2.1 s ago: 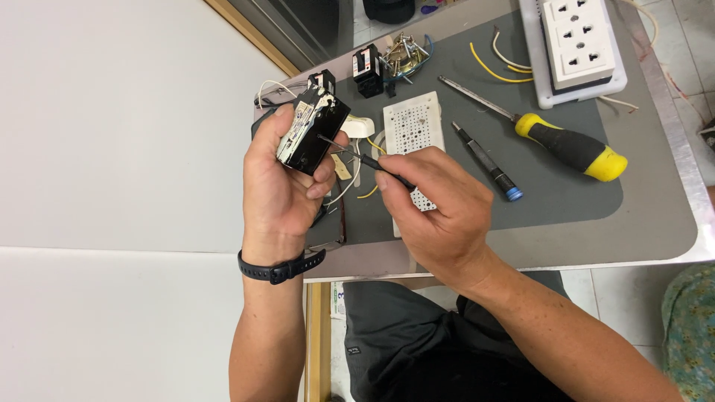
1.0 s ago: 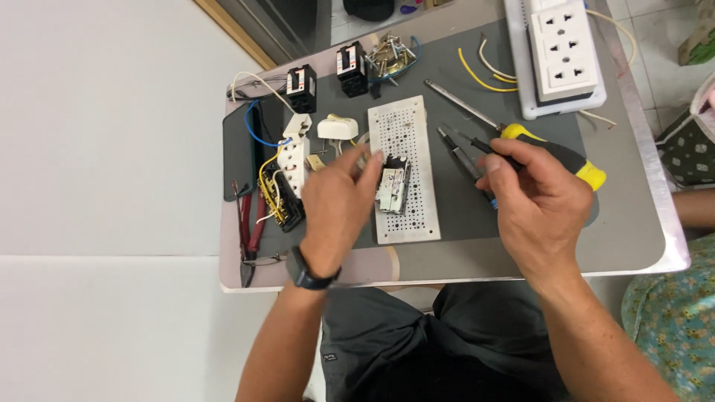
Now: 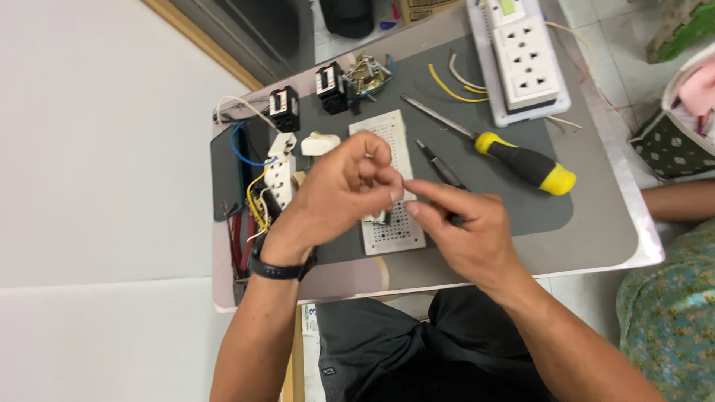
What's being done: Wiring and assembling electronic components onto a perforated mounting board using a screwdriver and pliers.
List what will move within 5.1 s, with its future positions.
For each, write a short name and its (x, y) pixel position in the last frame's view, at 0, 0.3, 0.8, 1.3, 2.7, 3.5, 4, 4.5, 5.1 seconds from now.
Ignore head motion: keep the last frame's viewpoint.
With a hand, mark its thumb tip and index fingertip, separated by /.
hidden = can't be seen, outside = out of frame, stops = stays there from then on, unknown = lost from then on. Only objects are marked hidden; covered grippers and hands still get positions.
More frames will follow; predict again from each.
black circuit breaker with worn white side label: (378, 212) (378, 212) (378, 212) (374, 192) stops
black circuit breaker with orange dot: (331, 87) (331, 87) (331, 87) (331, 87) (306, 78) (318, 127) (325, 160) (326, 173) (282, 190)
small thin black screwdriver: (456, 220) (445, 249) (459, 240) (494, 235) (452, 230) (470, 226) (462, 226) (433, 221) (406, 149)
small metal screw: hidden (392, 230) (402, 219) (435, 222) hidden hidden hidden hidden hidden
left hand: (395, 194)/(390, 164) (391, 233)/(378, 208) (393, 211)/(373, 212) (375, 205)/(358, 169) (299, 86)/(284, 53) (313, 140)/(310, 97) (320, 176)/(317, 119) (319, 188)/(317, 133) (267, 197)/(291, 169)
right hand: (410, 206)/(409, 186) (391, 238)/(388, 222) (402, 224)/(402, 215) (431, 227)/(440, 211) (441, 209)/(434, 204) (447, 210)/(443, 203) (443, 211)/(440, 205) (435, 210)/(433, 204) (396, 149)/(382, 136)

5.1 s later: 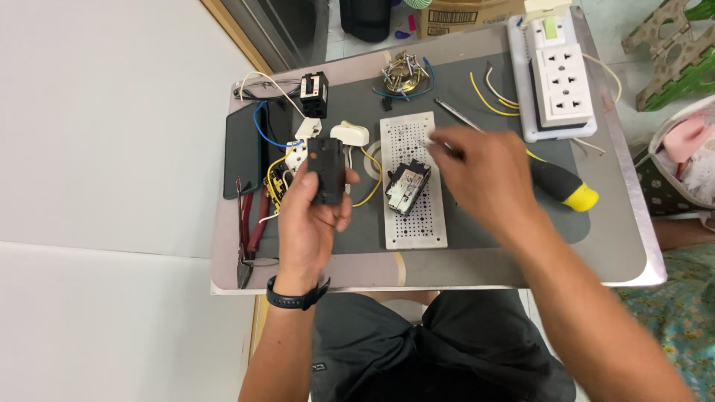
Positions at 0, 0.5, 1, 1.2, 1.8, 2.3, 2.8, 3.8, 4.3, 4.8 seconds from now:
black circuit breaker with orange dot: (326, 170) (325, 168) (329, 172) (335, 174) (372, 183) (400, 180) (409, 182) (391, 176) stops
small thin black screwdriver: (451, 148) (414, 122) (412, 124) (394, 176) (400, 183) (455, 142) (464, 146) (470, 136) (446, 188) (447, 186)
left hand: (311, 175)/(333, 152) (320, 179)/(312, 144) (328, 190)/(309, 151) (341, 193)/(317, 147) (378, 201)/(352, 158) (397, 199)/(386, 155) (404, 198)/(396, 154) (391, 190)/(375, 153) (391, 191)/(372, 146) (397, 190)/(377, 142)
right hand: (440, 147)/(430, 132) (403, 129)/(400, 122) (395, 126)/(387, 118) (363, 177)/(349, 172) (390, 184)/(373, 180) (406, 180)/(408, 158) (410, 178)/(404, 154) (479, 137)/(463, 148) (440, 188)/(433, 183) (444, 185)/(434, 181)

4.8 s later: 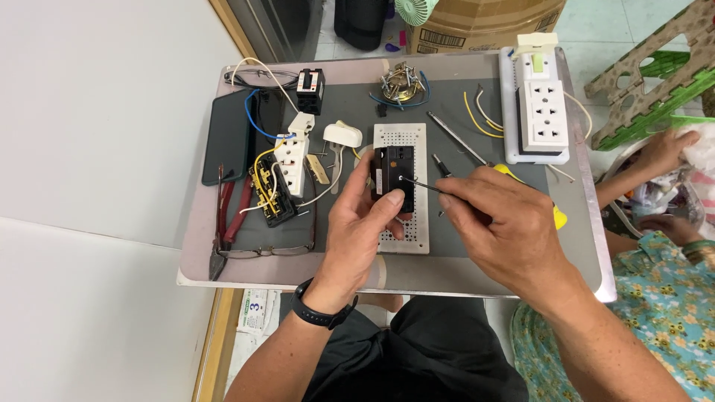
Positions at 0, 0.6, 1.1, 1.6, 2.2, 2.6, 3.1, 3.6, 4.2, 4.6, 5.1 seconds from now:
small thin black screwdriver: (449, 194) (452, 193) (456, 201) (457, 202) (461, 205) (456, 207) (460, 209) (455, 211) (449, 212) stops
left hand: (398, 193)/(379, 145) (402, 200)/(371, 149) (406, 207)/(367, 151) (410, 208)/(377, 158) (417, 211)/(389, 161) (413, 210)/(385, 157) (416, 212)/(388, 160) (408, 209)/(375, 154) (408, 208)/(376, 154) (406, 212)/(376, 159) (399, 208)/(367, 154)
right hand: (446, 193)/(437, 188) (443, 199)/(441, 186) (458, 196)/(464, 212) (466, 201)/(462, 202) (479, 194)/(464, 227) (464, 213)/(453, 214) (476, 202)/(462, 226) (465, 212)/(459, 209) (462, 204)/(450, 232) (463, 203)/(447, 225) (453, 213)/(449, 214)

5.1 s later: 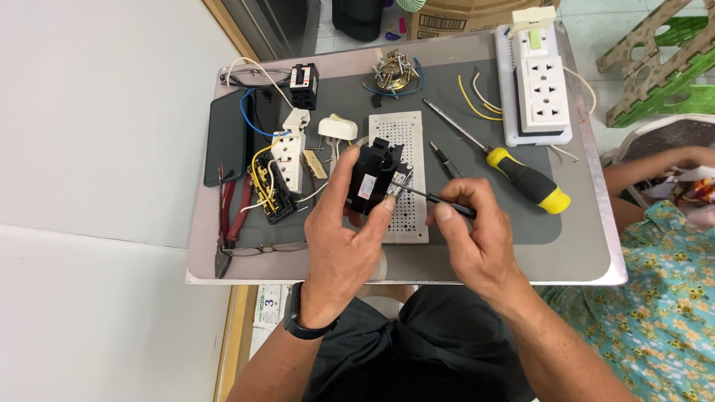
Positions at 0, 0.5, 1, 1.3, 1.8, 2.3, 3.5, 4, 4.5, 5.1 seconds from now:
black circuit breaker with orange dot: (373, 176) (365, 176) (365, 179) (365, 176) (367, 179) (366, 181) (356, 182) (357, 178) (372, 185) (376, 185)
small thin black screwdriver: (437, 200) (429, 198) (430, 197) (430, 201) (432, 197) (429, 200) (421, 202) (420, 203) (435, 207) (434, 209)
left hand: (388, 199)/(350, 146) (384, 198)/(343, 146) (385, 201)/(345, 147) (384, 199)/(342, 146) (385, 200)/(345, 147) (384, 204)/(342, 150) (375, 204)/(335, 149) (371, 200)/(332, 146) (383, 204)/(352, 159) (390, 206)/(359, 161)
right hand: (444, 201)/(440, 202) (438, 196)/(432, 205) (445, 188)/(435, 208) (438, 197)/(430, 204) (444, 191)/(437, 213) (445, 194)/(434, 222) (430, 197)/(424, 215) (428, 207)/(428, 207) (441, 206)/(435, 212) (447, 200)/(428, 228)

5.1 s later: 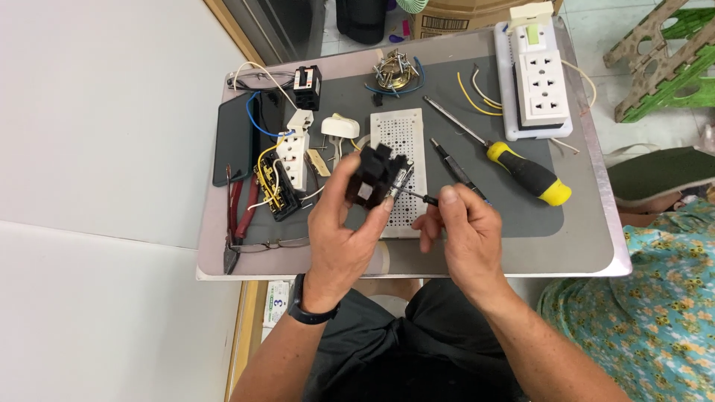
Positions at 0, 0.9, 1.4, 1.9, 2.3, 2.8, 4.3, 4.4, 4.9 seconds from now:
black circuit breaker with orange dot: (375, 178) (391, 118) (335, 138) (367, 172) (370, 170) (371, 168) (383, 173) (383, 173) (376, 178)
small thin black screwdriver: (432, 201) (508, 194) (477, 181) (431, 171) (439, 179) (446, 183) (445, 184) (443, 184) (435, 201)
left hand: (389, 198)/(357, 154) (379, 142)/(402, 101) (329, 155)/(314, 122) (363, 183)/(355, 147) (364, 181)/(364, 149) (365, 180)/(356, 145) (380, 191)/(362, 151) (382, 192)/(361, 146) (382, 197)/(360, 150)
right hand: (445, 191)/(427, 220) (521, 188)/(509, 191) (480, 185)/(479, 174) (443, 184)/(433, 168) (449, 187)/(439, 172) (458, 191)/(447, 180) (447, 187)/(442, 175) (445, 187)/(440, 175) (425, 200)/(429, 187)

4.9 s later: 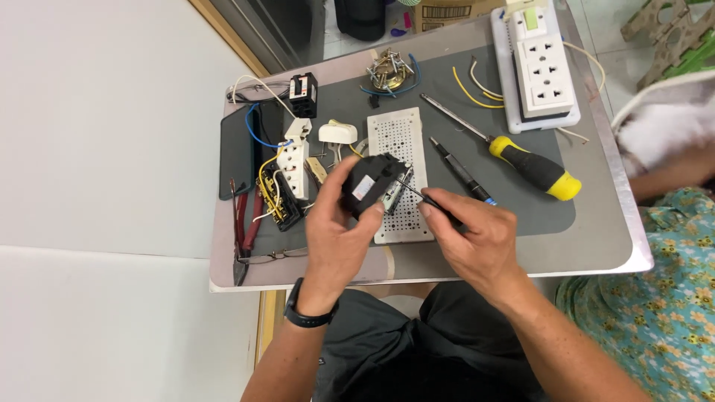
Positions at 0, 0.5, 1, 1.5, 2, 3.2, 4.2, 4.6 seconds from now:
black circuit breaker with orange dot: (372, 184) (375, 189) (370, 193) (373, 200) (377, 203) (383, 205) (317, 167) (339, 178)
small thin black screwdriver: (433, 204) (438, 217) (422, 213) (410, 227) (406, 228) (408, 215) (469, 172) (492, 156)
left hand: (379, 203)/(353, 157) (392, 203)/(363, 157) (391, 203)/(363, 161) (390, 206)/(374, 179) (390, 207)/(385, 198) (392, 207)/(399, 175) (333, 169)/(300, 126) (329, 171)/(338, 135)
right hand: (423, 204)/(426, 190) (424, 214)/(419, 194) (420, 212)/(414, 201) (410, 225)/(404, 216) (410, 230)/(395, 227) (417, 211)/(409, 233) (470, 163)/(474, 184) (535, 182)/(557, 143)

